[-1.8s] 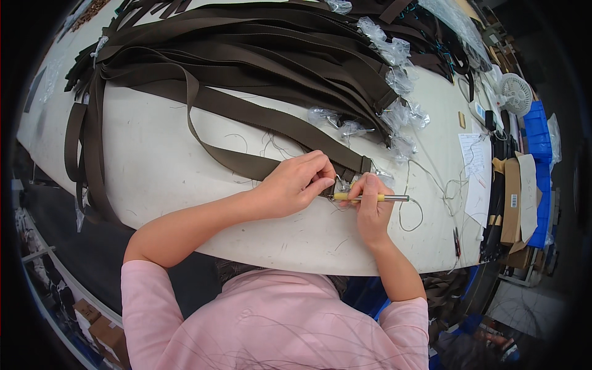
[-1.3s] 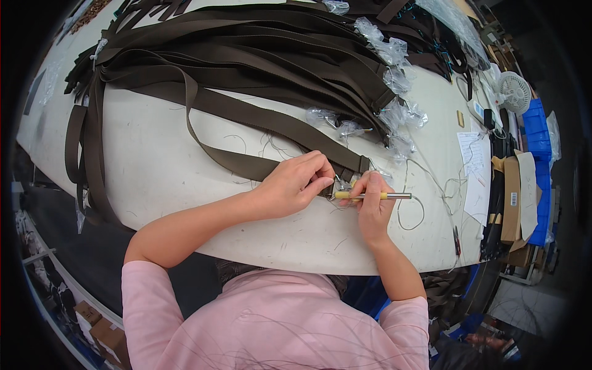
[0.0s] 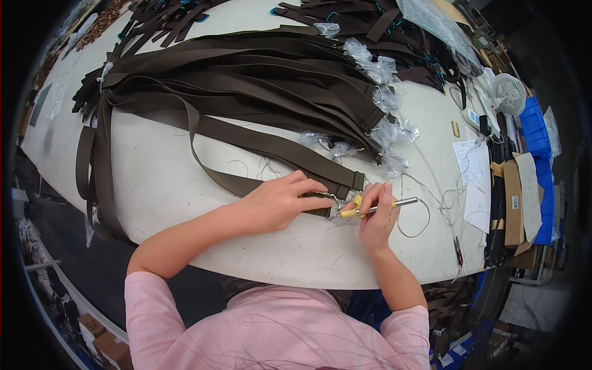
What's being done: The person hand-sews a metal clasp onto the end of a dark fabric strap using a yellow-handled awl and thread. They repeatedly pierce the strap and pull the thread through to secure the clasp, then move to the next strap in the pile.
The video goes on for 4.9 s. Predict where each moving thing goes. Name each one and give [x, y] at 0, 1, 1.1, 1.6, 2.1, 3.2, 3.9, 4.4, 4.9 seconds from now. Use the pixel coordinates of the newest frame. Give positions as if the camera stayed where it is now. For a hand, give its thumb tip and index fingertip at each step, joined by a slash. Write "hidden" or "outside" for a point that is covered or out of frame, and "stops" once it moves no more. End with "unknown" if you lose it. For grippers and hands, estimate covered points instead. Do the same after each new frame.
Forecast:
yellow-handled awl: [377, 208] [361, 208] [360, 208] [359, 208] [384, 205] [357, 210] [358, 210] [356, 211] [371, 202]
left hand: [302, 205]/[318, 196] [315, 202]/[315, 197] [315, 201]/[315, 197] [312, 199]/[315, 195] [317, 197]/[321, 191] [310, 205]/[306, 202] [311, 208]/[305, 206] [311, 207]/[304, 204] [308, 198]/[304, 196]
right hand: [386, 183]/[363, 208] [357, 185]/[340, 210] [356, 185]/[340, 209] [357, 185]/[340, 209] [392, 181]/[369, 204] [346, 189]/[334, 213] [349, 189]/[335, 213] [346, 189]/[332, 212] [371, 181]/[352, 199]

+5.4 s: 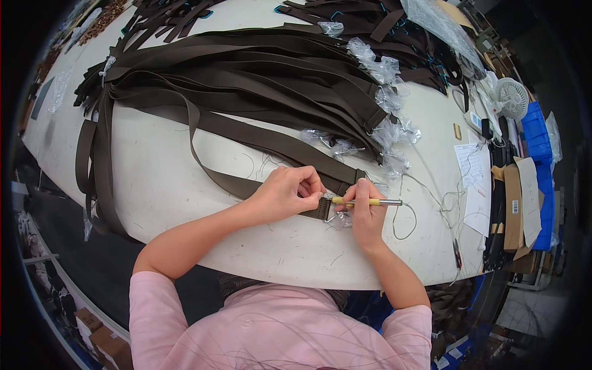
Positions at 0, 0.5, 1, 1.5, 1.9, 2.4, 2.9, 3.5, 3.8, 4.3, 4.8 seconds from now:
yellow-handled awl: [367, 202] [367, 202] [368, 201] [367, 201] [364, 201] [365, 201] [367, 200] [372, 202] [370, 210] [360, 227] [368, 222]
dark strap with metal clasp: [203, 166] [202, 168] [202, 167] [202, 164] [202, 165] [202, 166] [201, 165] [203, 164] [179, 168] [172, 172] [173, 167]
left hand: [317, 197]/[310, 194] [317, 197]/[310, 195] [316, 194]/[309, 192] [315, 196]/[318, 189] [316, 193]/[318, 189] [319, 196]/[318, 192] [317, 196]/[316, 192] [316, 202]/[316, 185] [301, 214]/[307, 197] [286, 214]/[298, 199] [317, 194]/[316, 185]
right hand: [362, 180]/[348, 199] [360, 180]/[347, 199] [363, 178]/[348, 198] [365, 180]/[347, 199] [360, 179]/[344, 197] [360, 179]/[344, 197] [363, 179]/[346, 197] [370, 184]/[354, 194] [355, 196]/[350, 187] [347, 224]/[349, 218] [348, 216]/[356, 222]

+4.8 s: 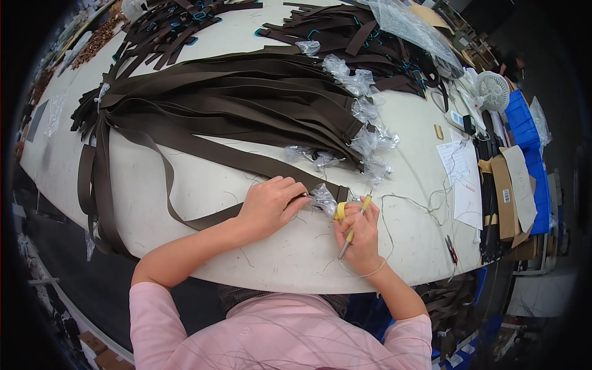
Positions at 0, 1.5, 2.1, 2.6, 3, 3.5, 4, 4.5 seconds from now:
yellow-handled awl: [355, 227] [319, 263] [359, 235] [337, 217] [333, 218] [369, 205] [354, 221] [343, 223]
dark strap with metal clasp: [169, 188] [183, 179] [189, 174] [191, 175] [192, 176] [192, 177] [194, 174] [196, 172]
left hand: [304, 205]/[302, 197] [234, 233]/[241, 229] [286, 229]/[291, 217] [286, 227]/[286, 223] [289, 226]/[287, 222] [294, 220]/[290, 207] [304, 228]/[299, 223] [300, 218]/[295, 219]
right hand: [336, 224]/[343, 228] [300, 273]/[312, 265] [341, 240]/[340, 218] [341, 194]/[320, 220] [333, 196]/[316, 220] [380, 183]/[357, 206] [360, 199]/[335, 222] [335, 203]/[320, 224]

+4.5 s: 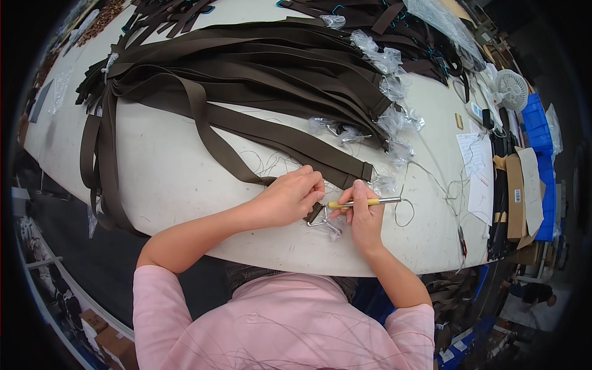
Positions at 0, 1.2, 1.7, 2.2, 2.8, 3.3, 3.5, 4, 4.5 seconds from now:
yellow-handled awl: [364, 203] [392, 207] [367, 191] [365, 191] [361, 191] [361, 192] [361, 191] [387, 195] [359, 196]
left hand: [320, 194]/[314, 196] [292, 209]/[301, 196] [293, 210]/[305, 201] [298, 208]/[314, 179] [298, 209]/[314, 179] unknown
right hand: [358, 182]/[341, 202] [391, 187]/[367, 200] [367, 168]/[348, 189] [362, 169]/[344, 189] [356, 169]/[339, 188] [356, 170]/[339, 189] [355, 169]/[338, 189] [392, 173]/[366, 191] [357, 172]/[339, 202]

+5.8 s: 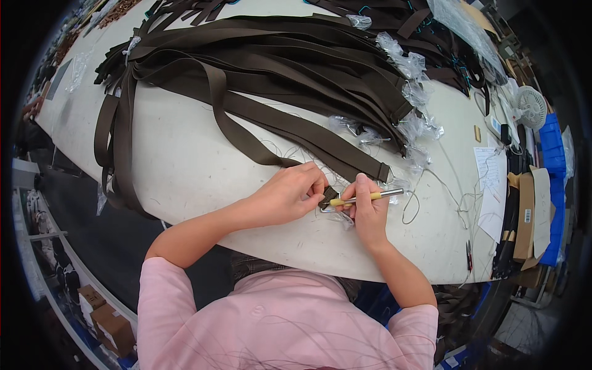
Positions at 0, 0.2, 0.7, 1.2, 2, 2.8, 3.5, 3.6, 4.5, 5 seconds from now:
yellow-handled awl: [365, 197] [365, 198] [364, 197] [396, 197] [394, 192] [397, 192] [397, 195] [398, 193] [415, 189] [450, 146]
dark strap with metal clasp: [229, 129] [230, 128] [231, 129] [235, 133] [211, 98] [254, 136] stops
small bunch of dark straps: [119, 137] [119, 137] [119, 137] [119, 137] [114, 144] [104, 37] [146, 129] [142, 129] [143, 118] [143, 118]
loose thread scraps: [296, 154] [296, 154] [296, 154] [296, 154] [296, 154] [296, 154] [296, 154] [296, 154] [296, 154] [418, 205]
left hand: [316, 198]/[312, 193] [317, 198]/[313, 193] [317, 196]/[315, 189] [277, 189]/[300, 182] [131, 161]/[103, 145] [91, 30]/[111, 3] [110, 166]/[88, 128] [106, 154]/[96, 118] [265, 213]/[276, 195] [386, 201]/[398, 191]
right hand: [359, 175]/[345, 199] [358, 174]/[344, 198] [358, 174]/[344, 198] [390, 181]/[378, 168] [375, 192]/[386, 187] [377, 191]/[388, 185] [377, 196]/[390, 188] [378, 195]/[390, 188] [393, 185]/[406, 184] [422, 143]/[437, 140]

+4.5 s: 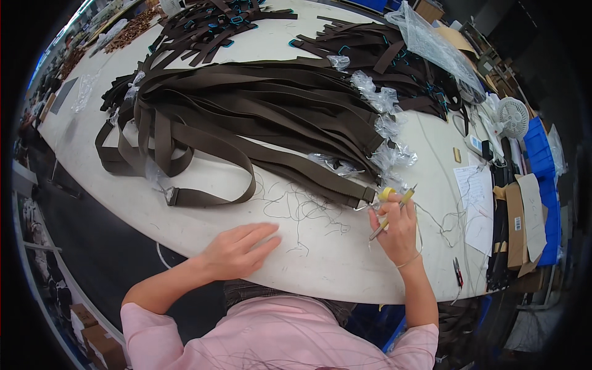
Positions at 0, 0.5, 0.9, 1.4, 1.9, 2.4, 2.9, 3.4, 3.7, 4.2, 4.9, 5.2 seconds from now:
yellow-handled awl: [392, 214] [416, 169] [388, 237] [427, 242] [361, 247] [345, 222] [349, 207] [341, 225] [345, 223] [357, 250] [358, 231] [379, 232]
dark strap with metal clasp: [282, 172] [282, 172] [282, 172] [270, 180] [253, 192] [246, 183] [245, 182] [240, 185] [243, 184] [241, 186] [238, 191] [238, 191]
loose thread scraps: [298, 209] [398, 229] [410, 223] stops
left hand: [254, 240]/[264, 223] [366, 228]/[377, 218] [287, 203]/[290, 202] [328, 221]/[337, 217] [319, 245]/[331, 224] [301, 242]/[314, 225] [312, 232]/[314, 223] [307, 227]/[310, 224] [315, 226]/[311, 224] [310, 220]/[315, 209] [314, 233]/[315, 229] [311, 224]/[310, 220]
right hand: [372, 212]/[383, 210] [391, 170]/[401, 165] [363, 235]/[376, 231] [398, 230]/[416, 232] [341, 248]/[353, 247] [346, 228]/[343, 224] [340, 211]/[346, 207] [336, 232]/[334, 227] [338, 226]/[339, 225] [346, 243]/[352, 249] [335, 225]/[347, 225] [390, 232]/[361, 217]

